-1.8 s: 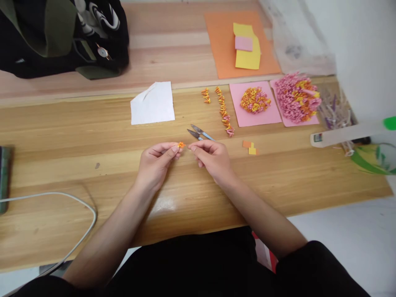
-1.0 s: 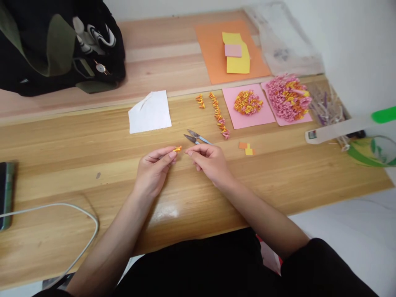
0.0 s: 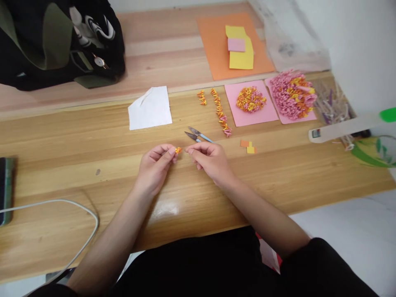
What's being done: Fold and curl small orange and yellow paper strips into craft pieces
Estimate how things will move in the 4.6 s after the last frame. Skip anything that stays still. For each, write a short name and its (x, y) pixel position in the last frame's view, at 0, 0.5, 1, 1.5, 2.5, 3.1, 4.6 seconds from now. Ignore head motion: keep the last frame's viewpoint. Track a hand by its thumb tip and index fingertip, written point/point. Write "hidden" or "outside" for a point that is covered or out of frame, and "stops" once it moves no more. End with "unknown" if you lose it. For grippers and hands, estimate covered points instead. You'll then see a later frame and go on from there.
small orange and yellow folded paper piece: (178, 150) (182, 151) (182, 151) (186, 152) (191, 133) (193, 134) (179, 135)
left hand: (180, 150)/(175, 154) (182, 151)/(178, 152) (184, 154)/(179, 151) (185, 152)/(181, 151) (191, 134)/(187, 133) (193, 136)/(190, 134) (182, 122)/(175, 143)
right hand: (188, 150)/(186, 152) (187, 150)/(186, 152) (188, 150)/(186, 153) (188, 147)/(187, 151) (200, 137)/(197, 141) stops

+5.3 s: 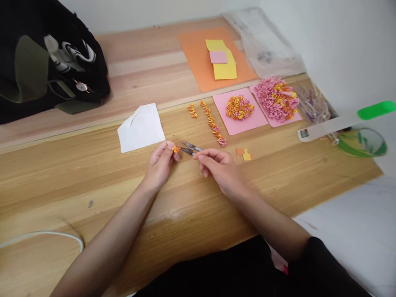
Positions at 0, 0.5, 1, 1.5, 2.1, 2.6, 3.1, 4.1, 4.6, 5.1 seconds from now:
small orange and yellow folded paper piece: (176, 149) (179, 150) (180, 152) (189, 154) (192, 156) (193, 155) (193, 157) (191, 156) stops
left hand: (177, 143)/(174, 155) (178, 146)/(178, 155) (177, 146)/(179, 157) (189, 152)/(186, 155) (192, 155)/(190, 155) (194, 159)/(192, 155) (194, 160)/(192, 159) (191, 155)/(188, 163) (187, 153)/(186, 163) (187, 153)/(185, 163)

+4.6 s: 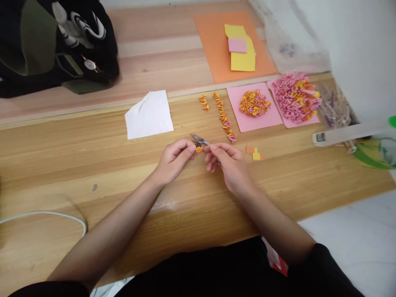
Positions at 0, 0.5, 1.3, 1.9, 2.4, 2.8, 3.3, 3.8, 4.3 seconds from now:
left hand: (198, 146)/(194, 156) (198, 145)/(194, 156) (196, 143)/(191, 154) (201, 149)/(195, 158) (200, 151)/(195, 169) (201, 149)/(194, 170) (200, 147)/(189, 164) (202, 152)/(188, 164) (204, 155)/(191, 164)
right hand: (209, 143)/(205, 151) (208, 144)/(204, 152) (209, 145)/(204, 151) (198, 153)/(201, 152) (200, 152)/(201, 152) (197, 154)/(199, 152) (204, 147)/(203, 148) stops

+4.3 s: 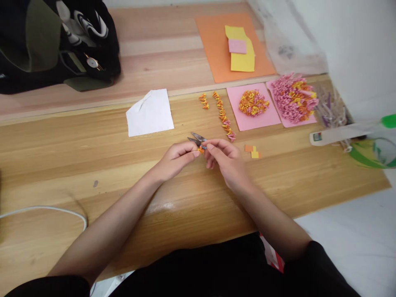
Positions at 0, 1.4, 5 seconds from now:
small yellow paper scrap: (255, 155) (255, 155) (263, 164)
left hand: (204, 151)/(191, 161) (204, 151)/(189, 161) (257, 179)/(258, 171)

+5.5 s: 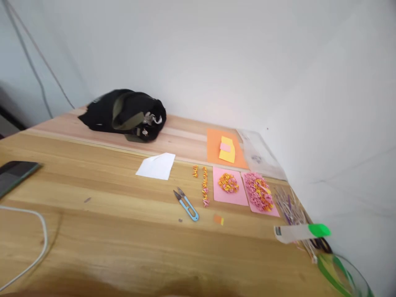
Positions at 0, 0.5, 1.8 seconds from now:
blue thread snips: (187, 205) (187, 205) (179, 208)
small yellow paper scrap: (203, 236) (181, 235) (163, 204)
left hand: (193, 292)/(203, 289) (180, 239)/(185, 240) (164, 207)/(164, 202)

